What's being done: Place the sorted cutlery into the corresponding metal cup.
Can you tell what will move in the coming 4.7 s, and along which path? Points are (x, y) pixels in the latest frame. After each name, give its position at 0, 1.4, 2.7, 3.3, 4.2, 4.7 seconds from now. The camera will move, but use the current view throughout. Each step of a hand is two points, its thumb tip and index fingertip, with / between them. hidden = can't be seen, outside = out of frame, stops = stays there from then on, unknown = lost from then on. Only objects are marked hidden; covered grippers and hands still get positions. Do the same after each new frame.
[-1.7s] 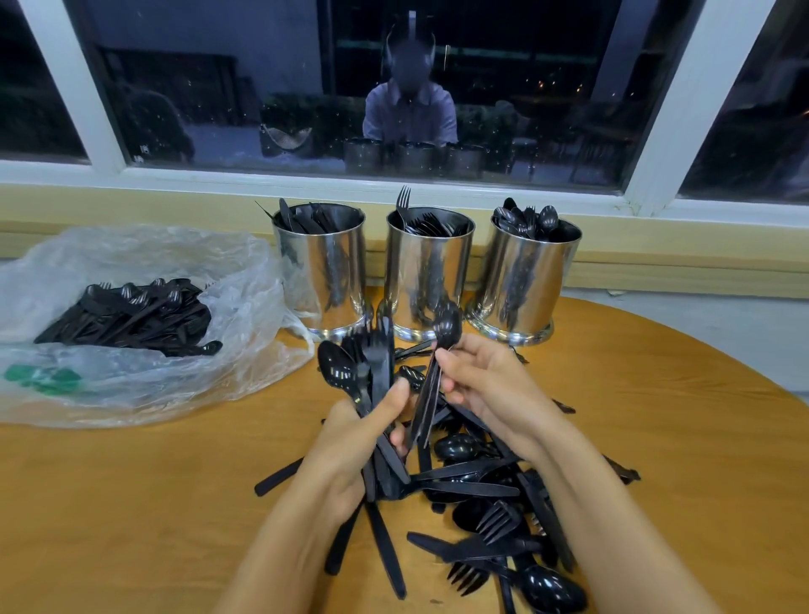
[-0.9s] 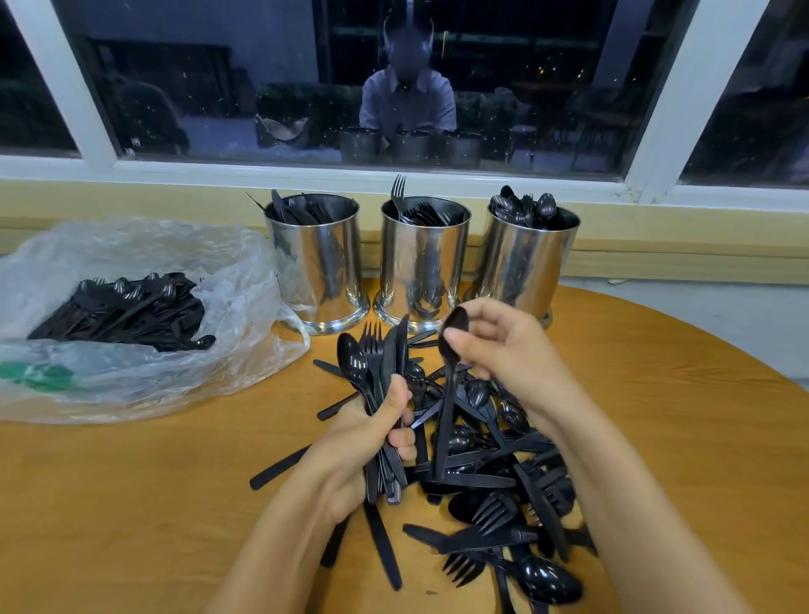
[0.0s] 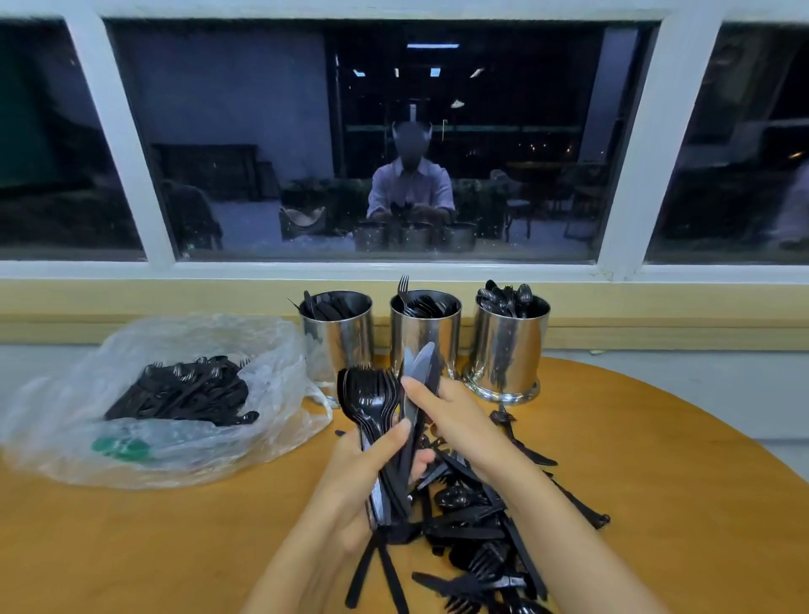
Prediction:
bunch of black plastic cutlery: (377, 437) (268, 361) (331, 402) (344, 402) (359, 394) (352, 402)
bunch of black plastic knives: (416, 403) (351, 256) (327, 305) stops
bunch of black plastic forks: hidden hidden (386, 362) (440, 344) (415, 379) (432, 376)
left hand: (414, 425)/(414, 419) (297, 343)/(305, 362) (366, 379)/(389, 383) (381, 386)/(400, 391) (378, 378)/(385, 379) (368, 387)/(377, 385)
right hand: (401, 377)/(398, 405) (362, 201)/(359, 222) (370, 329)/(370, 332) (410, 293)/(414, 307) (379, 351)/(387, 360) (425, 330)/(426, 328)

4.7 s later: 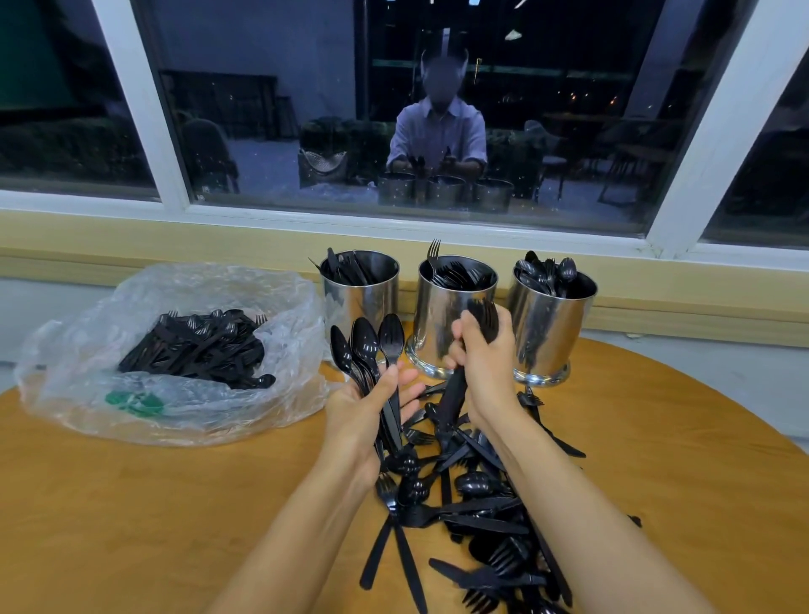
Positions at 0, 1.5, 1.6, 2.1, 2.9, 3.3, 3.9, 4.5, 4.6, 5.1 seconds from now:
bunch of black plastic cutlery: (378, 382) (401, 391) (401, 394) (408, 396) (419, 394) (412, 371) (392, 324) (399, 336) stops
bunch of black plastic forks: (466, 361) (475, 372) (476, 373) (469, 369) (473, 384) (509, 299) (483, 247) (476, 251) (457, 268) (452, 271)
left hand: (397, 368)/(405, 365) (409, 379)/(420, 388) (411, 383)/(420, 392) (416, 386)/(426, 400) (429, 388)/(436, 412) (416, 361)/(430, 389) (391, 314)/(407, 331) (402, 324)/(414, 344) (402, 324)/(414, 345) (399, 318)/(418, 340)
right hand: (463, 309)/(464, 306) (413, 333)/(408, 335) (411, 341)/(411, 344) (417, 328)/(418, 337) (430, 340)/(435, 357) (515, 264)/(516, 265) (479, 203)/(489, 212) (469, 214)/(474, 221) (437, 252)/(444, 251) (453, 240)/(470, 223)

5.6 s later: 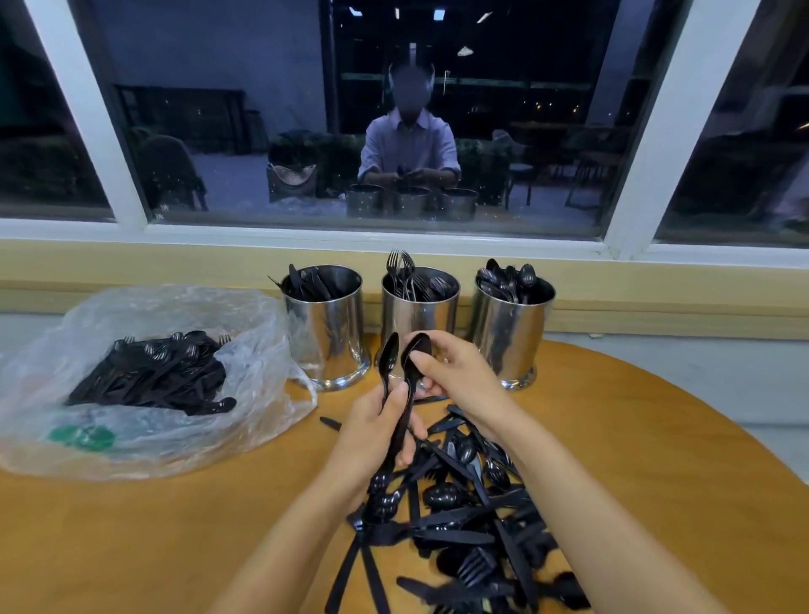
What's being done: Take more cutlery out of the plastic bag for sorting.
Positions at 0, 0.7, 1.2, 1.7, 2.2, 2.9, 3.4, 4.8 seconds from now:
bunch of black plastic cutlery: (398, 405) (543, 247) (506, 281) hidden hidden hidden hidden hidden
pile of black plastic cutlery: (453, 503) (453, 503) (453, 503) (447, 504) (450, 505) (461, 509) (463, 505) outside
left hand: (405, 378)/(419, 395) (418, 380)/(418, 378) (427, 389)/(435, 386) (411, 436)/(414, 430) (418, 399)/(412, 382) (474, 449)/(478, 431) (466, 444)/(471, 431) (371, 604)/outside
right hand: (412, 355)/(402, 344) (571, 219)/(567, 210) (503, 278)/(515, 248) (486, 441)/(482, 421) (492, 401)/(490, 387) (515, 440)/(503, 428) (536, 450)/(525, 440) (519, 601)/(523, 597)

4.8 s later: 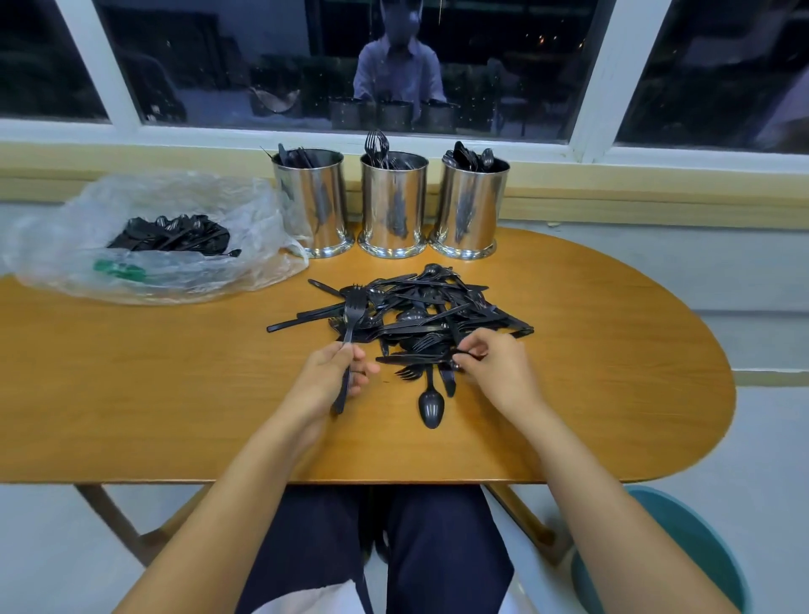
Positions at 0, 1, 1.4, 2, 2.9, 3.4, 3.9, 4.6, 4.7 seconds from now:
bunch of black plastic cutlery: (348, 344) (358, 369) (318, 361) (308, 362) (343, 363) (306, 363) (305, 354) (369, 365) (372, 371)
black plastic fork: hidden (394, 350) (330, 355) (318, 355) hidden hidden hidden hidden hidden
black plastic spoon: (430, 389) (430, 389) (430, 389) (410, 322) (334, 361) (296, 363) (292, 356) hidden hidden
black plastic knife: (417, 358) (427, 358) (431, 358) (426, 359) (426, 359) (430, 362) (467, 273) (394, 354) (390, 364)
left hand: (348, 344)/(367, 355) (395, 358)/(416, 378) (340, 347)/(359, 351) (339, 331)/(351, 349) (369, 354)/(388, 364) (327, 351)/(349, 350) (323, 338)/(347, 339) (392, 356)/(417, 363) (400, 363)/(422, 366)
right hand: (455, 354)/(457, 351) (393, 313)/(385, 311) (444, 368)/(422, 353) (415, 296)/(405, 284) (385, 307)/(380, 286) (433, 359)/(430, 341) (466, 275)/(467, 268) (388, 311)/(389, 313) (380, 319)/(386, 324)

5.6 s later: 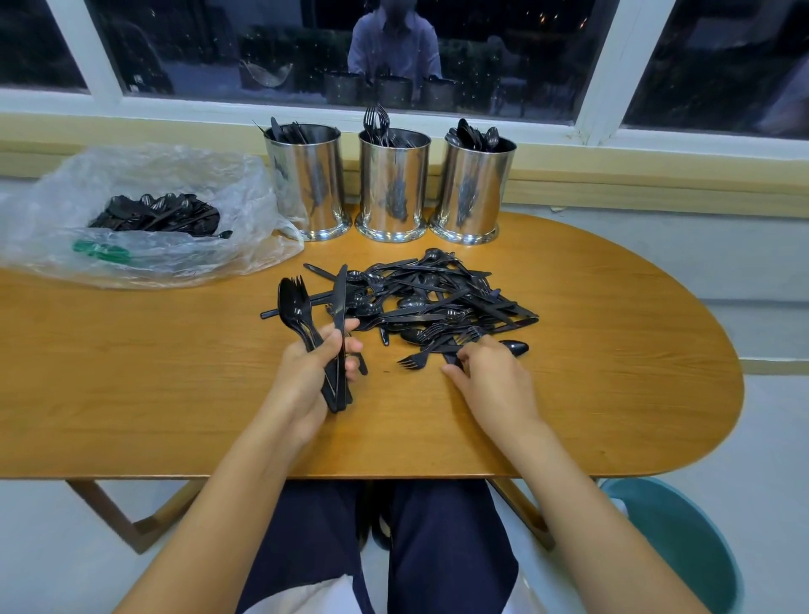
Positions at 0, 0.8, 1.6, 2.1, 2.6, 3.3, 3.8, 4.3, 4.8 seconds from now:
bunch of black plastic cutlery: (322, 339) (321, 340) (373, 347) (334, 344) (332, 346) (337, 352) (376, 368) (395, 373) (382, 356)
black plastic knife: (451, 358) (457, 268) (386, 334) (347, 337) (345, 339) hidden hidden hidden hidden
black plastic spoon: (499, 348) (499, 348) (499, 348) (487, 342) (470, 293) (349, 330) (362, 357) hidden hidden
left hand: (341, 331)/(360, 321) (337, 329)/(356, 320) (390, 338)/(415, 336) (350, 334)/(371, 328) (353, 336)/(373, 326) (347, 307)/(376, 326) (397, 357)/(411, 370) (420, 366)/(435, 385) (402, 355)/(417, 347)
right hand: (443, 359)/(460, 350) (467, 241)/(470, 252) (396, 284)/(411, 276) (452, 351)/(441, 336) (459, 285)/(455, 272) (383, 360)/(383, 366) (394, 313)/(391, 302) (373, 326)/(386, 334) (413, 295)/(413, 304)

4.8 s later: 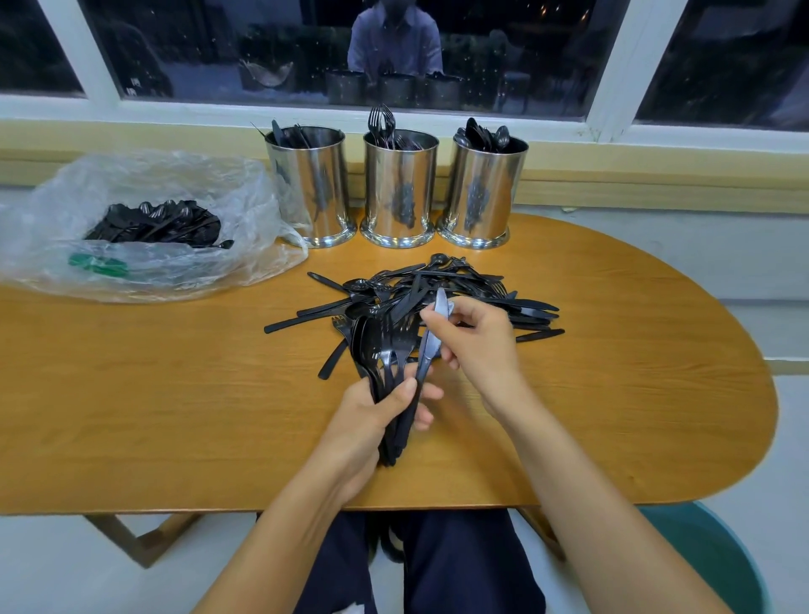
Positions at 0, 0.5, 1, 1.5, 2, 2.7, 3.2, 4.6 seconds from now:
bunch of black plastic cutlery: (394, 377) (334, 345) (346, 353) (368, 363) (373, 372) (352, 364) (367, 366) (370, 291)
black plastic fork: hidden hidden (509, 355) (429, 331) (377, 363) hidden hidden hidden
black plastic utensil: hidden hidden hidden hidden (499, 345) (514, 336) (532, 308) hidden
left hand: (416, 376)/(431, 366) (348, 339)/(366, 330) (362, 347)/(378, 339) (376, 353)/(394, 344) (373, 354)/(400, 356) (356, 355)/(378, 352) (374, 355)/(395, 353) (378, 280)/(389, 274)
right hand: (426, 311)/(426, 320) (508, 326)/(502, 323) (510, 350)/(504, 341) (432, 346)/(419, 316) (388, 367)/(393, 375) (530, 358)/(528, 351) (558, 335)/(554, 332) (474, 324)/(473, 322)

